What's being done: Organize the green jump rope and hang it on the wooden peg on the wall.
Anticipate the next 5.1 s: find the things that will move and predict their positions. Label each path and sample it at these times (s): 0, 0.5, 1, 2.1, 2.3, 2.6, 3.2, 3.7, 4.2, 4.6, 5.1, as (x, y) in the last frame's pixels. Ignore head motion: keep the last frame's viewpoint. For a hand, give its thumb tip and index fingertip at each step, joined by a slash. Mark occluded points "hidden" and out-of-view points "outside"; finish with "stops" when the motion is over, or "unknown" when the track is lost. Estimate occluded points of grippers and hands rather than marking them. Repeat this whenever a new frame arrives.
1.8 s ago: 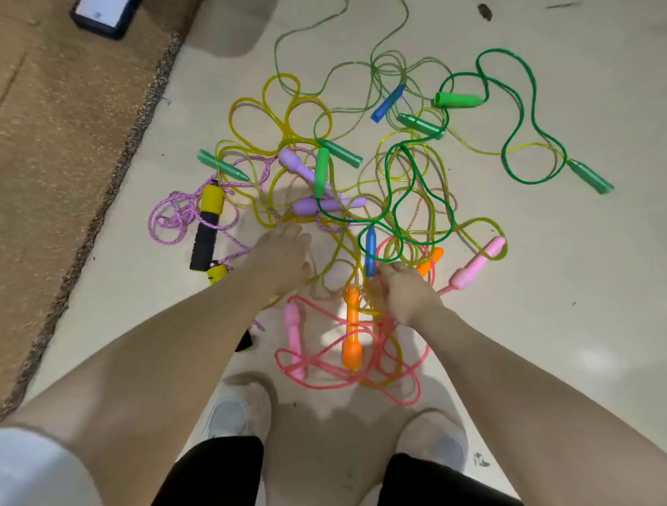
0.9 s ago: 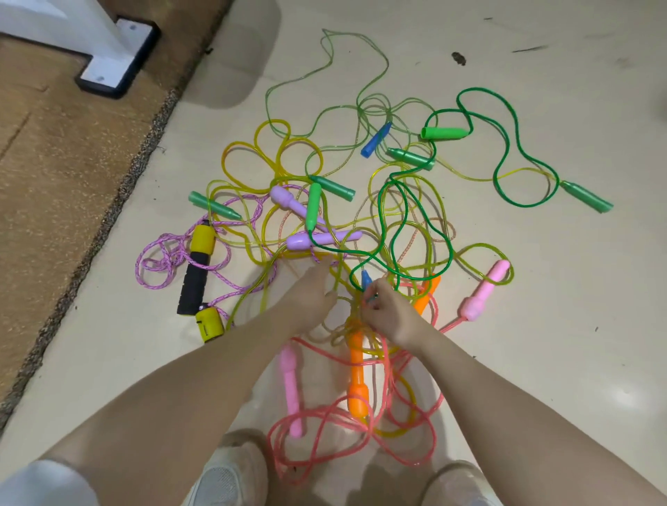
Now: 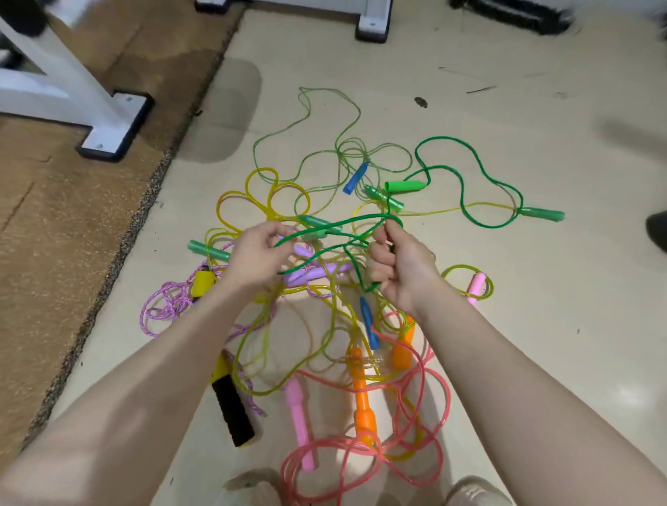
green jump rope with light green handles: (360, 224) (357, 210) (356, 260) (379, 223) (376, 249) (354, 239) (370, 232) (360, 247) (334, 278) (338, 281) (320, 290)
left hand: (296, 241)/(297, 238) (194, 161)/(231, 190) (284, 252)/(278, 236) (324, 288)/(315, 306) (309, 256)/(302, 280) (357, 261)/(350, 277) (348, 286)/(332, 295) (303, 197)/(335, 173) (246, 261)/(229, 204) (298, 301)/(327, 249) (312, 222)/(311, 194)
right hand: (378, 229)/(385, 242) (408, 225)/(364, 270) (388, 289)/(398, 271) (452, 178)/(446, 198) (442, 256)/(426, 262) (347, 270)/(335, 211) (415, 220)/(405, 232) (373, 297)/(377, 305) (351, 299)/(355, 300) (318, 298)/(333, 309) (341, 332)/(321, 316)

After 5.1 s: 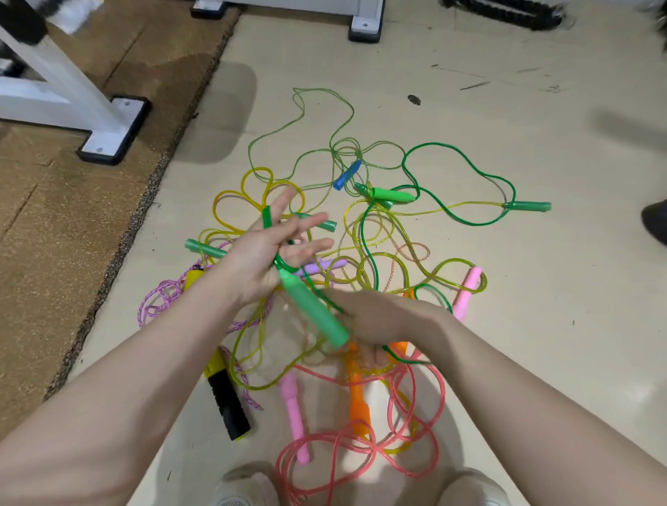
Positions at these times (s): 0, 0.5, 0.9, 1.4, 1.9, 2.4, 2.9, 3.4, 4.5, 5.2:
green jump rope with light green handles: (313, 284) (325, 287) (318, 265) (303, 273) (305, 262) (319, 244) (313, 273) (305, 279) (308, 269) (299, 270)
left hand: (300, 216)/(300, 189) (333, 210)/(377, 224) (325, 227)/(355, 253) (315, 224)/(313, 215) (317, 193)/(349, 214) (314, 170)/(398, 240) (322, 212)/(362, 307) (326, 239)/(339, 264) (308, 202)/(323, 217) (313, 217)/(332, 249)
right hand: (330, 323)/(312, 308) (343, 240)/(339, 248) (330, 233)/(339, 239) (329, 327)/(324, 317) (330, 332)/(309, 296) (333, 263)/(329, 243) (342, 218)/(345, 226) (320, 290)/(330, 297) (325, 341)/(323, 319) (326, 313)/(317, 308)

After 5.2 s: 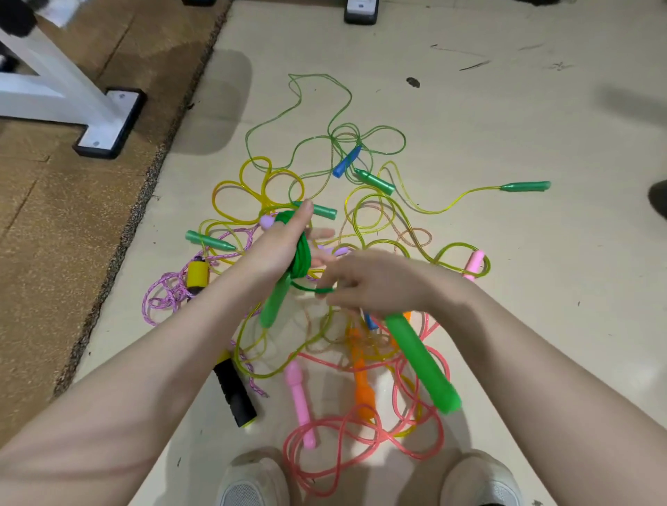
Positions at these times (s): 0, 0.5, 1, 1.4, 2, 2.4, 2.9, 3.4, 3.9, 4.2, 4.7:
green jump rope with light green handles: (299, 256) (341, 266) (331, 267) (357, 248) (354, 264) (337, 237) (348, 220) (374, 207) (498, 65) hidden hidden
left hand: (312, 202)/(332, 235) (339, 192)/(360, 281) (329, 181)/(343, 234) (357, 220)/(372, 226) (360, 249)/(361, 264) (333, 223)/(342, 234) (343, 201)/(356, 212) (367, 187)/(366, 200) outside unknown
right hand: (327, 297)/(318, 293) (342, 222)/(326, 205) (321, 249)/(320, 244) (357, 223)/(348, 227) (362, 185)/(357, 194) (344, 229)/(344, 205) (341, 199)/(345, 164) (380, 200)/(367, 217) outside unknown

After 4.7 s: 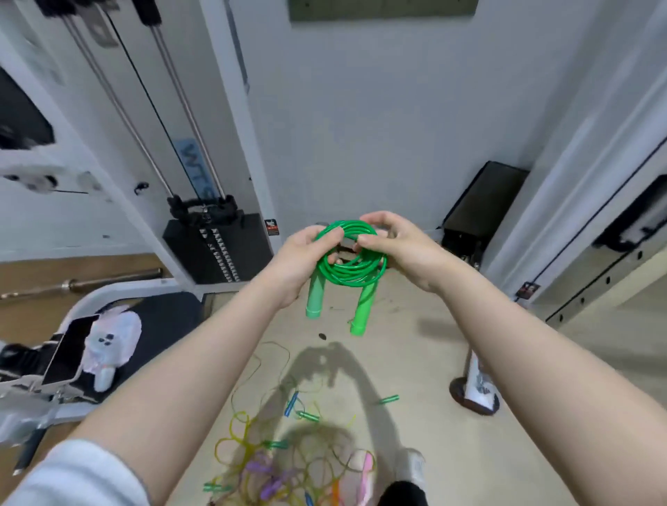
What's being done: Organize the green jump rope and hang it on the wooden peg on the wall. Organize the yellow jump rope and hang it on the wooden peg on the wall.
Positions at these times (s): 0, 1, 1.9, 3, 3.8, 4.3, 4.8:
green jump rope with light green handles: (350, 259) (384, 2) outside outside outside hidden hidden
left hand: (340, 232)/(344, 242) outside outside outside (311, 14)/(315, 16) (276, 204)/(280, 207) (295, 347)/(299, 347)
right hand: (358, 240)/(358, 224) outside outside outside (333, 11)/(325, 12) (292, 167)/(294, 177) (296, 297)/(302, 294)

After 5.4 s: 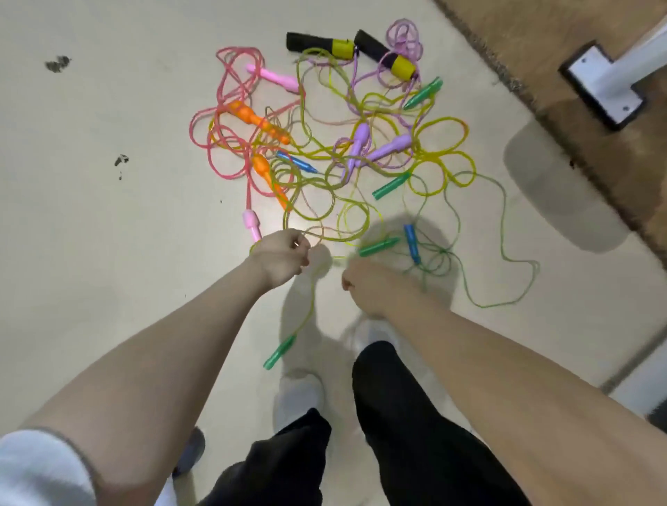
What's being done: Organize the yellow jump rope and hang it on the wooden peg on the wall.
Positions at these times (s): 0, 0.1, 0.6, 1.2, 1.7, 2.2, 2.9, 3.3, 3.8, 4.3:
thin yellow jump rope with green handles: (339, 235) (339, 235) (334, 210) (372, 112) (449, 73) (342, 163) (356, 149) (383, 135) (385, 132) (358, 130)
left hand: (303, 245)/(309, 250) (298, 256)/(304, 261) (333, 228)/(332, 206) (331, 109)/(318, 118) (396, 84)/(390, 99) (336, 105)/(330, 87) (382, 93)/(384, 69) (427, 74)/(457, 97) (421, 83)/(448, 132) (385, 83)/(400, 137)
right hand: (359, 283)/(349, 283) (352, 286)/(341, 280) (338, 210)/(335, 215) (438, 107)/(439, 132) (508, 108)/(500, 114) (375, 202)/(367, 208) (373, 170)/(369, 177) (384, 163)/(380, 179) (421, 127)/(409, 142) (447, 85)/(440, 99)

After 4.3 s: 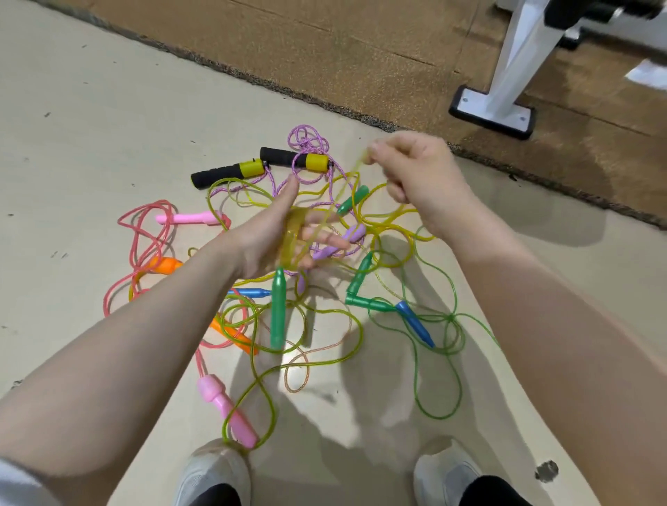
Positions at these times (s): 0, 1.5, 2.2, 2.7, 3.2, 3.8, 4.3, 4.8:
thin yellow jump rope with green handles: (297, 235) (328, 243) (341, 241) (310, 252) (292, 294) (265, 230) (281, 216) (298, 221)
left hand: (301, 177)/(344, 222) (349, 185)/(387, 224) (345, 217)/(346, 216) (289, 220)/(307, 238) (302, 258)/(301, 270) (271, 178)/(307, 181) (273, 184)/(283, 185) (325, 245)/(332, 225)
right hand: (369, 150)/(370, 166) (347, 232)/(347, 245) (373, 250)/(355, 238) (425, 182)/(441, 201) (448, 256)/(475, 253) (372, 237)/(377, 249) (356, 200)/(363, 200) (409, 155)/(406, 143)

